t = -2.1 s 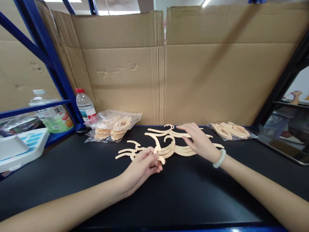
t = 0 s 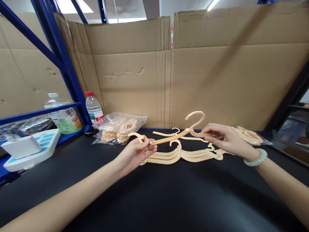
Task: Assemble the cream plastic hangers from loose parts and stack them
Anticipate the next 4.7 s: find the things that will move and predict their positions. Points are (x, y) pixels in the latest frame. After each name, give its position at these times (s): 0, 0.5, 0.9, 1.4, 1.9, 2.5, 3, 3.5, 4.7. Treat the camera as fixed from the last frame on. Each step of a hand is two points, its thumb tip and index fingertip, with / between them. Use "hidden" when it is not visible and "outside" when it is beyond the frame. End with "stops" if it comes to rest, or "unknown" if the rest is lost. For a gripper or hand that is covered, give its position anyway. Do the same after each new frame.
cream plastic hanger: (186, 131) (183, 135) (180, 131) (185, 133) (184, 143) (187, 142) (183, 160) (183, 154) (185, 152)
cream hanger end piece: (140, 138) (139, 140) (136, 140) (139, 143) (142, 157) (134, 160) (133, 177) (141, 158) (147, 154)
left hand: (152, 141)/(145, 143) (150, 146)/(142, 145) (149, 146)/(142, 145) (152, 146)/(148, 147) (178, 213)/(191, 210) (180, 215)/(189, 218) (178, 207)/(187, 197) (174, 192)/(181, 179) (170, 184)/(179, 172)
right hand: (204, 136)/(202, 137) (203, 137)/(200, 139) (201, 139)/(199, 141) (195, 143)/(195, 142) (193, 155)/(199, 156) (196, 157)/(202, 160) (197, 168)/(200, 170) (190, 159)/(186, 149) (190, 161)/(188, 142)

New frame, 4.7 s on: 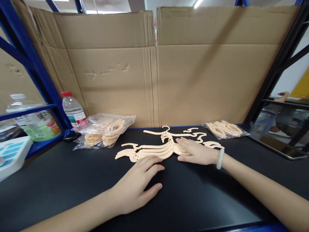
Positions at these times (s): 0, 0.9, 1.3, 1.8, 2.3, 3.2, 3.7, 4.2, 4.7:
cream hanger end piece: (190, 130) (190, 130) (190, 130) (190, 130) (189, 131) (190, 129) (178, 123) (147, 153) (142, 153)
left hand: (158, 185)/(167, 171) (158, 183)/(165, 164) (158, 184)/(165, 165) (159, 185)/(169, 169) (162, 193)/(176, 181) (162, 193)/(175, 183) (164, 185)/(172, 173) (155, 154)/(155, 160) (152, 156)/(150, 163)
right hand: (179, 158)/(177, 140) (209, 152)/(195, 140) (209, 150)/(196, 141) (202, 138)/(197, 136) (192, 131)/(186, 130) (197, 133)/(185, 131) (187, 128)/(177, 123) (162, 169)/(151, 161) (190, 135)/(186, 133)

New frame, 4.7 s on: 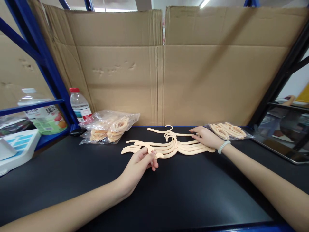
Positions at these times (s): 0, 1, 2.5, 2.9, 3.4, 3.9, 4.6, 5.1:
cream plastic hanger: (169, 131) (177, 121) (179, 129) (176, 130) (175, 130) (171, 130) (182, 128) (182, 132)
cream hanger end piece: (149, 148) (133, 137) (134, 139) (132, 140) (134, 142) (131, 143) (134, 143) (138, 147)
left hand: (157, 152)/(155, 159) (146, 139)/(144, 142) (144, 143)/(139, 144) (143, 144)/(137, 145) (143, 146)/(139, 146) (141, 150)/(136, 147) (148, 143)/(147, 145) (169, 202)/(175, 203)
right hand: (193, 134)/(189, 133) (199, 134)/(199, 133) (200, 137)/(201, 137) (198, 136)/(200, 136) (198, 133)/(199, 133) (197, 135)/(197, 135) (188, 139)/(190, 139) (187, 140)/(192, 141)

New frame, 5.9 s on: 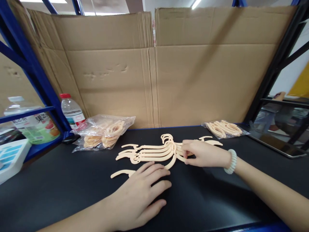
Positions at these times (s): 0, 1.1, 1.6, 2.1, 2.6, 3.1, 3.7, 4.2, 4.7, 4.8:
cream plastic hanger: (173, 153) (169, 139) stops
cream plastic hanger: (175, 156) (170, 141) stops
cream hanger end piece: (133, 157) (133, 144) (134, 140) stops
cream hanger end piece: (129, 173) (134, 147) (135, 143) (134, 147) stops
stack of cream plastic hangers: (172, 147) (168, 135) stops
left hand: (161, 201)/(175, 189) (156, 176)/(163, 158) (152, 170)/(159, 155) (152, 167)/(158, 157) (150, 161)/(156, 157) (149, 160)/(156, 157) (149, 165)/(157, 162) stops
right hand: (186, 160)/(188, 160) (184, 145)/(179, 144) (184, 144)/(180, 142) (184, 145)/(182, 147) (184, 149)/(182, 150) (185, 148)/(183, 150) (186, 149)/(182, 150) (187, 152)/(180, 150) (190, 150)/(185, 150) (191, 148)/(186, 148)

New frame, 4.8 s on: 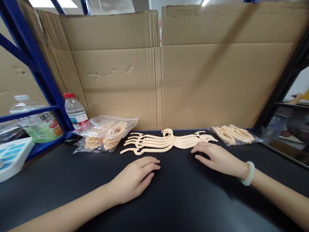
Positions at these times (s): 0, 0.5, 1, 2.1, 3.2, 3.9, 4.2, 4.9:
cream plastic hanger: (173, 145) (173, 145) (173, 146) (180, 128) (169, 142) (170, 143) (169, 152) (172, 176)
cream hanger end piece: (137, 151) (137, 151) (135, 154) (137, 144) (146, 154) (144, 153) (140, 154) (159, 158)
left hand: (153, 173)/(162, 171) (152, 174)/(161, 171) (155, 184)/(166, 180) (149, 157)/(146, 147) (149, 156)/(151, 148) (149, 154)/(149, 146) (149, 154)/(146, 146) (163, 162)/(160, 160)
right hand: (198, 156)/(192, 155) (201, 148)/(194, 144) (196, 153)/(190, 150) (199, 142)/(196, 140) (198, 145)/(199, 146) (195, 151)/(190, 144) (195, 155)/(187, 147) (184, 165)/(186, 162)

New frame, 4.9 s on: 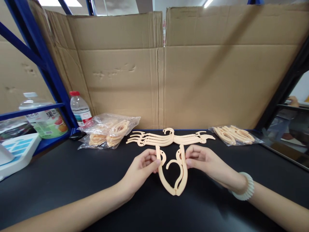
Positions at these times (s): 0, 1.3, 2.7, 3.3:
cream plastic hanger: (173, 173) (176, 161) (170, 163) (170, 166)
cream hanger end piece: (160, 155) (169, 145) (165, 148) (168, 151)
left hand: (164, 159)/(162, 158) (165, 176)/(167, 148) (166, 169)/(168, 154) (161, 178)/(171, 158)
right hand: (184, 162)/(186, 159) (183, 176)/(173, 155) (186, 176)/(174, 156) (185, 179)/(171, 158)

